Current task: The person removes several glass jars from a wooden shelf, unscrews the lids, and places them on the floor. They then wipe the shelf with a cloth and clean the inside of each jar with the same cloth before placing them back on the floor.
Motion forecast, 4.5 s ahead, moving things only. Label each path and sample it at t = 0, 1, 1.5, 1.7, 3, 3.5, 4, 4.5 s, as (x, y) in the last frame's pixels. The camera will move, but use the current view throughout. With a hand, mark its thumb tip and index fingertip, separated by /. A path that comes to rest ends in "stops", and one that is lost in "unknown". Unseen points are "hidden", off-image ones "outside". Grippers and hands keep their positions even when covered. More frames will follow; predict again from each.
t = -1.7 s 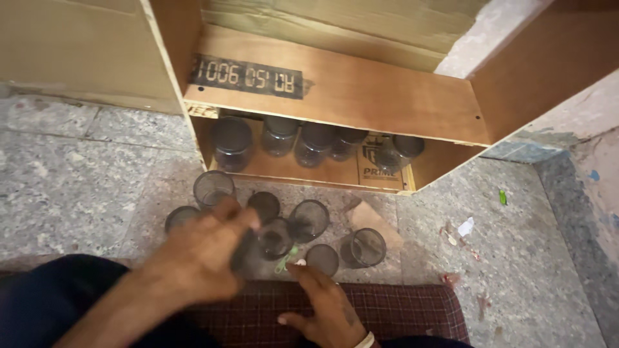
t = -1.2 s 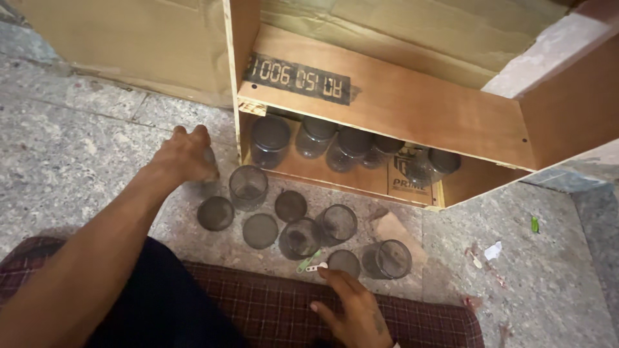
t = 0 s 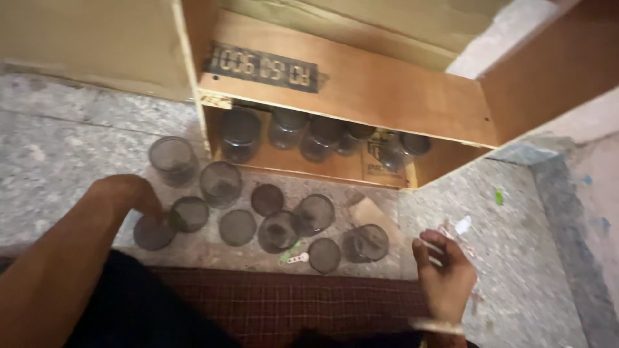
dark round jar lid: (155, 232) (142, 228) stops
white cloth: hidden (411, 212) (348, 42) (245, 46) (460, 103) (466, 101) (268, 55) (244, 22)
left hand: (164, 230)/(147, 208) (248, 189)/(238, 185) (236, 153)/(235, 94) (228, 140)/(226, 98) (227, 152)/(218, 93) (230, 161)/(218, 87) (227, 157)/(215, 92) (225, 153)/(203, 82)
right hand: (417, 244)/(425, 236) (407, 226)/(419, 224) (329, 76)/(361, 45) (232, 84)/(248, 56) (426, 123)/(431, 106) (419, 127)/(438, 103) (244, 115)/(267, 73) (212, 63)/(225, 40)

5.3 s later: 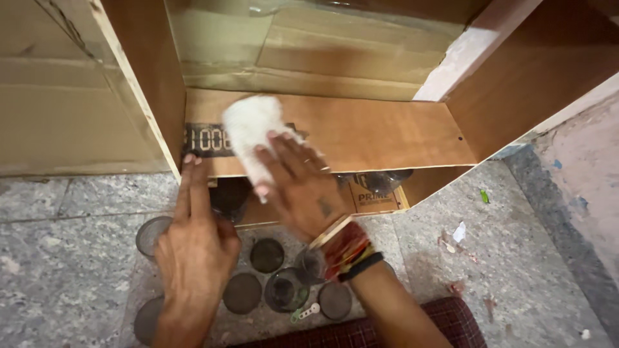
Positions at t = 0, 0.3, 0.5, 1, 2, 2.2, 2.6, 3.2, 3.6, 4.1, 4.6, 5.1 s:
white cloth: (257, 131) (365, 118) (423, 122) (283, 109) (442, 117) (421, 121) (280, 122) (211, 95) (206, 130) (254, 116) (426, 122) (255, 120)
left hand: (214, 226)/(198, 165) (215, 228)/(203, 161) (214, 225)/(202, 163) (214, 225)/(204, 163) (213, 224)/(204, 166) (212, 224)/(200, 164) (211, 227)/(198, 164) (202, 210)/(179, 175) (190, 208)/(182, 172) (197, 224)/(193, 170) (199, 227)/(190, 168) (195, 218)/(190, 170)
right hand: (260, 186)/(261, 147) (351, 152)/(360, 125) (403, 141)/(415, 126) (275, 152)/(278, 124) (423, 143)/(428, 128) (403, 155)/(407, 137) (270, 166)/(276, 134) (197, 148)/(195, 110) (206, 184)/(193, 151) (255, 159)/(251, 132) (401, 150)/(406, 137) (253, 175)/(256, 142)

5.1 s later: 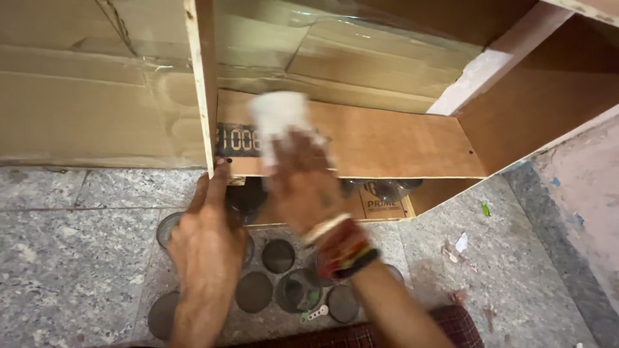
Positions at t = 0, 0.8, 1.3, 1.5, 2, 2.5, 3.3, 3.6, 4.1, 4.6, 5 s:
white cloth: (281, 121) (271, 95) (437, 121) (454, 122) (454, 121) (461, 135) (316, 132) (282, 133) (434, 144) (414, 136) (238, 117)
left hand: (222, 213)/(220, 165) (221, 220)/(220, 160) (220, 219)/(218, 159) (219, 221)/(217, 160) (219, 222)/(218, 161) (219, 222)/(221, 163) (218, 218)/(216, 164) (217, 227)/(218, 167) (210, 225)/(213, 166) (219, 225)/(215, 169) (213, 229)/(211, 167)
right hand: (277, 174)/(281, 142) (265, 134)/(262, 107) (420, 147)/(424, 127) (439, 146)/(443, 131) (437, 144)/(447, 126) (435, 149)/(450, 143) (292, 176)/(300, 147) (272, 179)/(270, 146) (415, 169)/(418, 147) (395, 166)/(398, 148) (232, 155)/(230, 127)

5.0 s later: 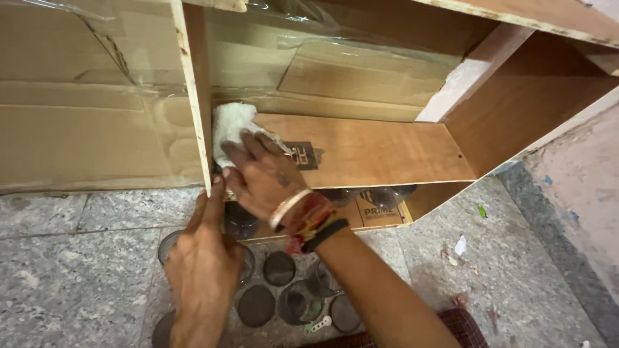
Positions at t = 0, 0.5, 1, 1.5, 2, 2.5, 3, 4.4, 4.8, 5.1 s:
white cloth: (238, 132) (303, 126) (394, 137) (268, 133) (340, 132) (399, 139) (249, 143) (439, 130) (329, 137) (254, 141)
left hand: (219, 240)/(215, 180) (223, 242)/(220, 182) (257, 241)/(253, 181) (270, 253)/(252, 179) (263, 248)/(253, 180) (266, 252)/(251, 178) (273, 257)/(254, 179) (264, 256)/(252, 177) (266, 260)/(250, 176) (259, 255)/(250, 177)
right hand: (233, 168)/(231, 143) (294, 156)/(298, 135) (380, 162)/(385, 143) (272, 173)/(269, 148) (341, 165)/(338, 140) (393, 175)/(390, 160) (267, 184)/(256, 159) (425, 158)/(421, 143) (328, 176)/(323, 153) (259, 182)/(252, 154)

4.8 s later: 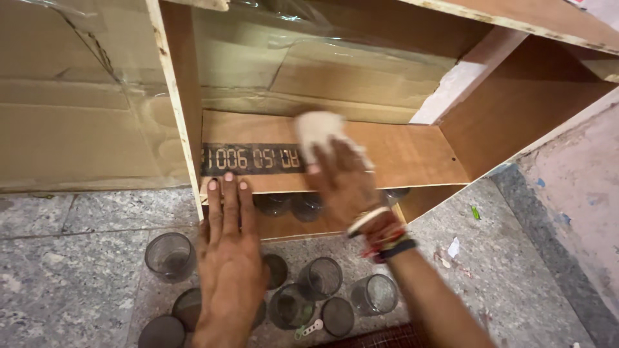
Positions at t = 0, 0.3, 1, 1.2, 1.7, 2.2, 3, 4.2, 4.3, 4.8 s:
white cloth: (323, 137) (245, 142) (252, 146) (248, 148) (271, 159) (271, 159) (270, 137) (442, 142) stops
left hand: (256, 263)/(240, 177) (249, 258)/(240, 179) (240, 252)/(246, 186) (241, 247)/(245, 187) (248, 242)/(251, 176) (235, 245)/(253, 182) (325, 178)/(287, 134) (445, 172)/(454, 161) (441, 172)/(452, 163) (440, 175)/(455, 170)
right hand: (321, 177)/(317, 154) (249, 183)/(242, 155) (258, 184)/(249, 160) (257, 182)/(247, 161) (348, 196)/(352, 159) (375, 232)/(389, 189) (388, 223)/(391, 179) (430, 210)/(460, 173) (431, 211)/(458, 174) (438, 211)/(452, 187)

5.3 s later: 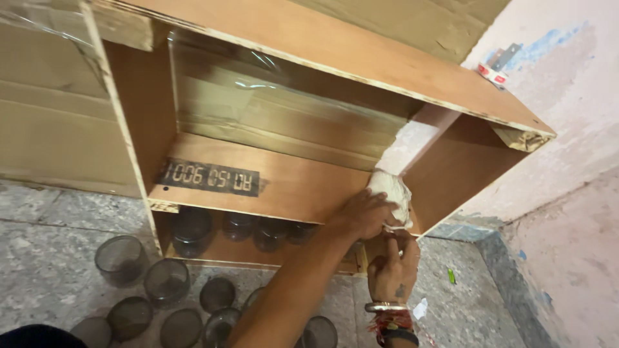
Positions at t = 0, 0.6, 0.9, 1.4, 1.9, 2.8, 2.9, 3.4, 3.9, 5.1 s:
white cloth: (391, 197) (277, 189) (227, 167) (203, 166) (303, 200) (399, 193) (399, 193) (392, 178) (367, 174) (204, 152)
left hand: (386, 222)/(399, 212) (291, 243)/(302, 206) (266, 206)/(256, 173) (255, 203)/(232, 165) (339, 253)/(334, 213) (405, 220)/(414, 212) (404, 216)/(414, 206) (403, 204)/(406, 187) (389, 202)/(382, 179) (232, 170)/(218, 153)

